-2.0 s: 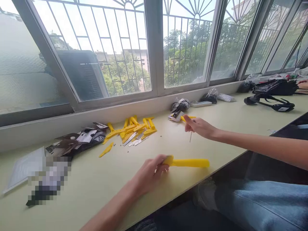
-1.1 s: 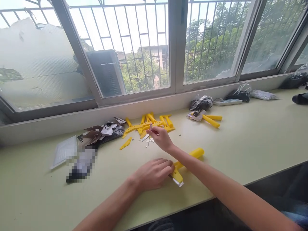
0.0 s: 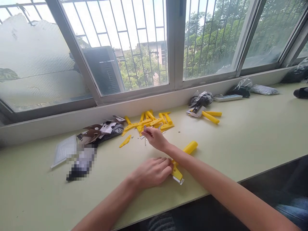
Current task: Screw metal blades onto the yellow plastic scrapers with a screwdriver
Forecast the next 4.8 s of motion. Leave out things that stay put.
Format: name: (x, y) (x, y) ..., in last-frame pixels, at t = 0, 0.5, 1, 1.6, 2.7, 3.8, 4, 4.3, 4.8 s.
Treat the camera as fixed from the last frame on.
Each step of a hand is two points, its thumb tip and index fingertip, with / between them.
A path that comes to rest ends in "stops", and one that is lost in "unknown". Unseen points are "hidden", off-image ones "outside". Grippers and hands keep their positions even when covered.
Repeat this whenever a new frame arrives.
yellow plastic scraper: (182, 158) (175, 157) (173, 154) (173, 154) (177, 149) (172, 148) (172, 147) (170, 148) (170, 149)
small screwdriver: (145, 134) (166, 127) (172, 138) (170, 141) (186, 122) (189, 127) (190, 125) (180, 123) (171, 131)
tiny metal screw: hidden (161, 143) (172, 157) (171, 159) (179, 125) (178, 131) (180, 129) hidden hidden
left hand: (170, 171)/(171, 169) (164, 166)/(169, 167) (162, 163)/(165, 166) (162, 163)/(167, 159) (161, 164)/(171, 161) (164, 150)/(160, 148) stops
right hand: (140, 133)/(141, 132) (164, 119)/(164, 127) (170, 131)/(172, 139) (168, 135)/(170, 143) (184, 118)/(186, 117) (191, 119)/(193, 118) (191, 117)/(192, 116) (184, 115)/(179, 120) (173, 123)/(171, 130)

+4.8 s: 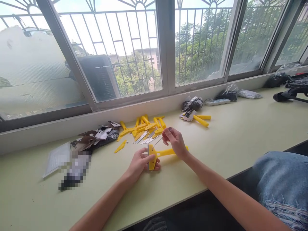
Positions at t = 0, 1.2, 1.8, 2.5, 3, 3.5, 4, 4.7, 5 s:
small screwdriver: (163, 136) (162, 138) (163, 138) (162, 139) (161, 140) (162, 140) (161, 145) (162, 140) (162, 141)
right hand: (165, 128)/(163, 135) (164, 131)/(163, 137) (164, 131)/(163, 137) (163, 134)/(162, 140) (162, 136)/(162, 140) (162, 136)/(162, 141) (161, 143)/(161, 147) (164, 134)/(163, 141) (163, 135)/(163, 141)

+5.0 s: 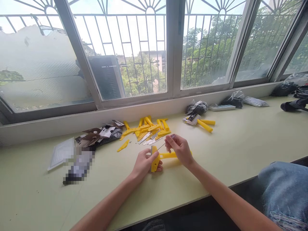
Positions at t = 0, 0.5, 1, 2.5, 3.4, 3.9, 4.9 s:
small screwdriver: (166, 142) (175, 141) (165, 154) hidden hidden hidden hidden
left hand: (161, 151)/(157, 154) (161, 151)/(157, 155) (159, 151)/(159, 155) (162, 156)/(161, 153) stops
right hand: (167, 137)/(167, 143) (176, 137)/(174, 142) (159, 156)/(154, 156) (159, 150)/(160, 152) (159, 149)/(160, 145) (158, 150)/(161, 152) (157, 151)/(160, 154)

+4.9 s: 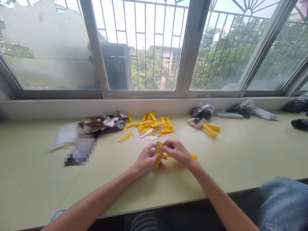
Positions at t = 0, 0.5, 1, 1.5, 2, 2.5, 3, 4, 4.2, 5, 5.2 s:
small screwdriver: hidden hidden (170, 141) (164, 141) (162, 140) (161, 139) (161, 141) stops
right hand: (159, 147)/(162, 150) (162, 143)/(162, 148) (174, 129)/(171, 137) (163, 133)/(164, 140) (159, 132)/(158, 136) (159, 135)/(157, 135) (157, 136)/(159, 138) (162, 135)/(168, 137) (163, 134)/(162, 133) (164, 135)/(163, 137) (161, 137)/(169, 138)

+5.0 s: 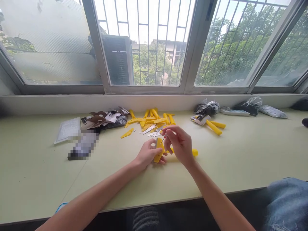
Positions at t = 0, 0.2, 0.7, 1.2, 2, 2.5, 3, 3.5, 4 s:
yellow plastic scraper: (168, 151) (168, 152) (168, 151) (167, 150) (161, 138) (157, 134) (156, 126) (157, 127) (152, 124)
small screwdriver: (165, 137) (166, 137) (165, 137) (163, 138) (162, 142) (162, 141) (161, 141) (160, 141) (156, 136)
left hand: (167, 149)/(160, 145) (167, 148)/(160, 144) (165, 149)/(161, 145) (166, 147)/(157, 145) (156, 139)/(149, 140) (152, 138)/(147, 140) (151, 135)/(147, 138) (152, 137)/(148, 140) (146, 129)/(140, 132)
right hand: (168, 131)/(167, 133) (165, 133)/(172, 135) (165, 134)/(166, 132) (168, 135)/(162, 134) (160, 141)/(172, 150) (165, 144)/(168, 151) (163, 140)/(162, 147) (161, 140)/(163, 149) (158, 136)/(157, 140)

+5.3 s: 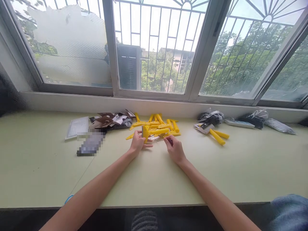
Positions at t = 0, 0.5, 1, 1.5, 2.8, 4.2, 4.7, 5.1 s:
yellow plastic scraper: (154, 132) (154, 130) (170, 147) (171, 147) (171, 147) (171, 146) (168, 142) (160, 128)
small screwdriver: (167, 137) (180, 139) (182, 151) (183, 152) (224, 179) (193, 141) (198, 144) (194, 142)
tiny metal screw: hidden hidden hidden (191, 177) (203, 179) (178, 141) (183, 141) (180, 140)
left hand: (148, 133)/(147, 132) (153, 136)/(148, 137) (164, 156)/(163, 156) (163, 157)/(163, 156) (161, 156)/(167, 147) (161, 157)/(162, 160) (159, 150)/(159, 154) (154, 134)/(152, 137)
right hand: (163, 139)/(164, 138) (181, 137)/(181, 141) (185, 148)/(187, 153) (186, 150)/(187, 154) (224, 176)/(231, 185) (194, 137)/(196, 143) (200, 139)/(200, 145) (196, 139)/(197, 144)

